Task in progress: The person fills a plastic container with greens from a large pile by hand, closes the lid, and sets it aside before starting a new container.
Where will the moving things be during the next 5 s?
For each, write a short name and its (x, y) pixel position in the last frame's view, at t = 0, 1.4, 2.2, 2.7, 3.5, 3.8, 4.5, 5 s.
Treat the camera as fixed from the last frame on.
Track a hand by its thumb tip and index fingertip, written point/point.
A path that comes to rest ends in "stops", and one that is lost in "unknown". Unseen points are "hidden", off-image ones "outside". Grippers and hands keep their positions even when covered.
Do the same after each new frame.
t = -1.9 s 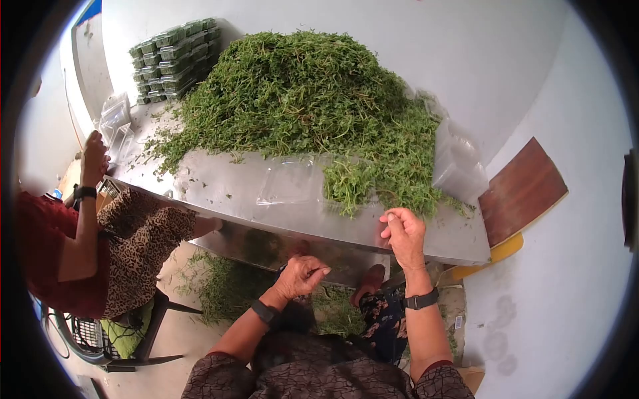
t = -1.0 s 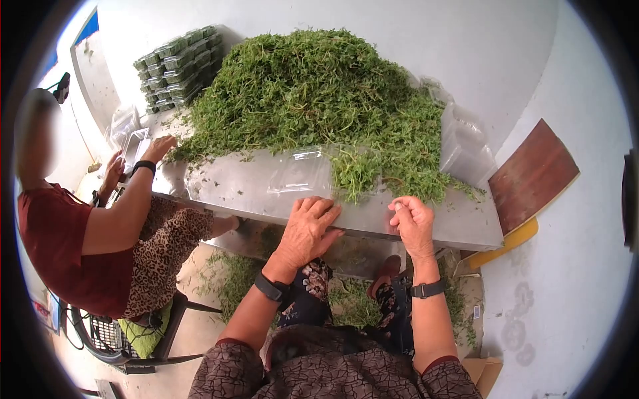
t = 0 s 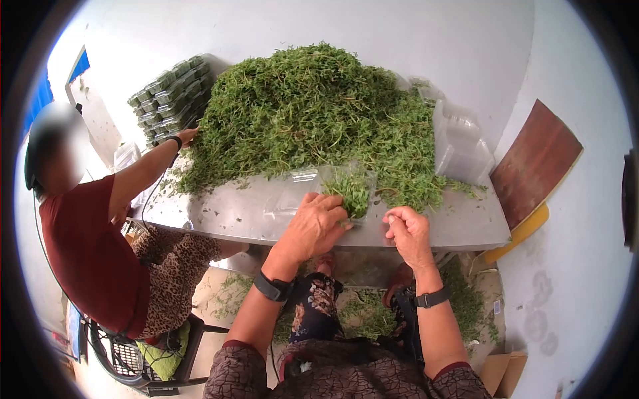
left hand: (345, 228)/(343, 215) (330, 220)/(328, 204) (335, 221)/(338, 214) (336, 219)/(333, 212) (319, 230)/(325, 216) (342, 220)/(345, 212) (341, 218)/(332, 219) (344, 229)/(340, 219)
right hand: (391, 218)/(386, 217) (364, 217)/(360, 202) (350, 221)/(350, 214) (359, 219)/(359, 214) (350, 210)/(351, 205) (351, 214)/(351, 208) (364, 214)/(356, 199) (346, 230)/(357, 231)

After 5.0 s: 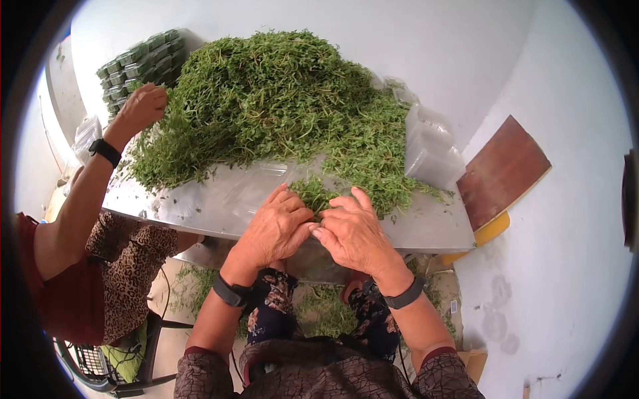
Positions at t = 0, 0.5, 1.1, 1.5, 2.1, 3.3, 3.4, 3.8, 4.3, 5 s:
handful of leafy greens: hidden (388, 187) (387, 184) (384, 165) (318, 187) hidden hidden hidden hidden hidden
left hand: (314, 227)/(310, 216) (314, 244)/(307, 218) (317, 242)/(309, 218) (318, 238)/(308, 217) (319, 239)/(312, 218) (314, 228)/(306, 211) stops
right hand: (317, 229)/(328, 230) (385, 189)/(388, 178) (404, 173)/(399, 168) (400, 147)/(398, 140) (341, 173)/(336, 164) (322, 212)/(325, 202) (322, 212)/(325, 201) (325, 199)/(321, 187) (311, 193)/(304, 190) (337, 192)/(335, 187)

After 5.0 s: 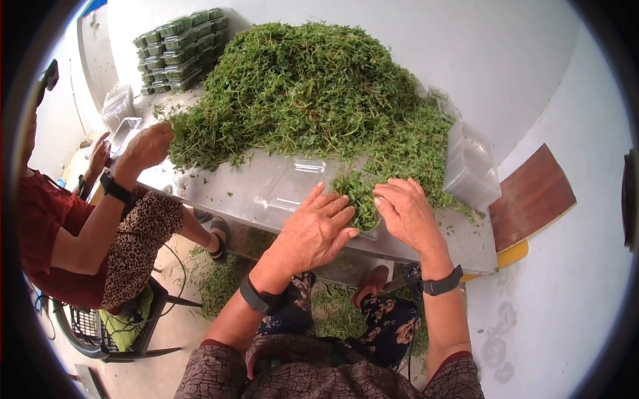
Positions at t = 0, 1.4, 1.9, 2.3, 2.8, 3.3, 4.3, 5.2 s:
handful of leafy greens: hidden hidden hidden hidden hidden (407, 184) (385, 168) hidden
left hand: (354, 231)/(352, 208) (353, 245)/(354, 220) (364, 237)/(356, 215) (362, 220)/(352, 198) (352, 267)/(349, 253) (325, 296)/(311, 295) (328, 289)/(316, 290) (329, 287)/(314, 290)
right hand: (380, 198)/(378, 192) (366, 230)/(366, 227) (374, 219)/(372, 210) (363, 207)/(364, 202) (411, 185)/(413, 170) (412, 183)/(412, 167) (397, 161)/(393, 163) (403, 221)/(415, 206)

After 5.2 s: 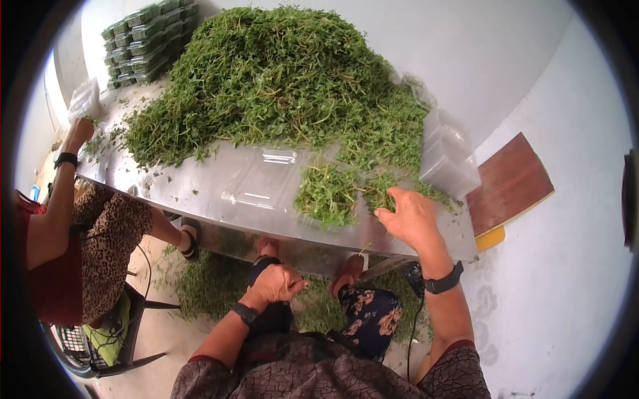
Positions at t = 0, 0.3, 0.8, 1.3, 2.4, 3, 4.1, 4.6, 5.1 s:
handful of leafy greens: hidden hidden (389, 186) (384, 170) (373, 149) (337, 185) hidden hidden hidden
left hand: (305, 283)/(290, 287) (304, 284)/(288, 286) (311, 278)/(301, 274) (302, 290)/(289, 290) (305, 278)/(291, 282) (303, 278)/(289, 281) (312, 228)/(321, 207) (350, 212)/(348, 185) (350, 209)/(340, 191)
right hand: (380, 212)/(391, 196) (396, 194)/(398, 186) (390, 196)/(396, 180) (388, 166)/(390, 165) (378, 143)/(381, 146) (376, 206)/(379, 196) (373, 225)/(372, 222) stops

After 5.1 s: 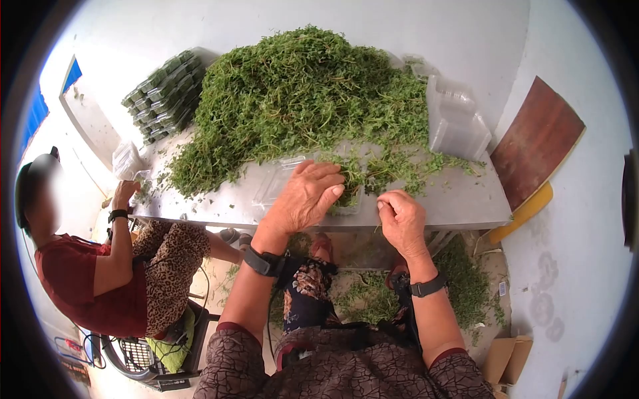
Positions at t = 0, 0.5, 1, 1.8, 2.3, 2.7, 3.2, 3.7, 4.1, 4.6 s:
left hand: (343, 189)/(341, 177) (354, 198)/(352, 183) (342, 194)/(345, 171) (350, 198)/(349, 177) (352, 201)/(351, 182) (351, 200)/(349, 180) (352, 200)/(351, 178) (353, 201)/(351, 177) (339, 194)/(340, 171) (330, 203)/(324, 181)
right hand: (383, 203)/(382, 201) (382, 203)/(381, 201) (384, 202)/(382, 198) (362, 165)/(357, 155) (361, 163)/(358, 161) (358, 157)/(360, 158) (352, 167)/(356, 161) (352, 152)/(350, 149) (358, 177)/(360, 164) (347, 182)/(351, 170)

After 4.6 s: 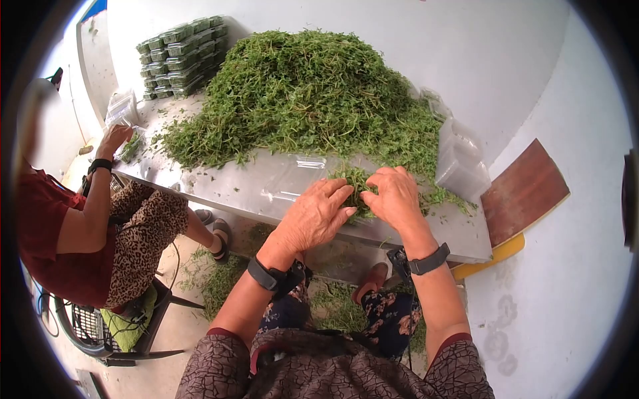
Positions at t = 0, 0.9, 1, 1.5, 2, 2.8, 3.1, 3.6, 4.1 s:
clear plastic clamshell container: (329, 190) (326, 190) (326, 190) (327, 190) (324, 187) (324, 187) (326, 190) (322, 191) (321, 203)
left hand: (352, 211)/(350, 189) (341, 208)/(342, 192) (342, 210)/(342, 192) (336, 211)/(339, 194) (286, 238)/(290, 228) (258, 210)/(262, 185) (265, 206)/(272, 188) (261, 214)/(267, 205) (287, 250)/(293, 242)
right hand: (365, 195)/(370, 185) (383, 182)/(381, 173) (376, 182)/(374, 171) (370, 194)/(364, 183) (358, 219)/(355, 209) (378, 209)/(377, 193) (377, 228)/(381, 208) (372, 227)/(372, 215) (381, 219)/(380, 208)

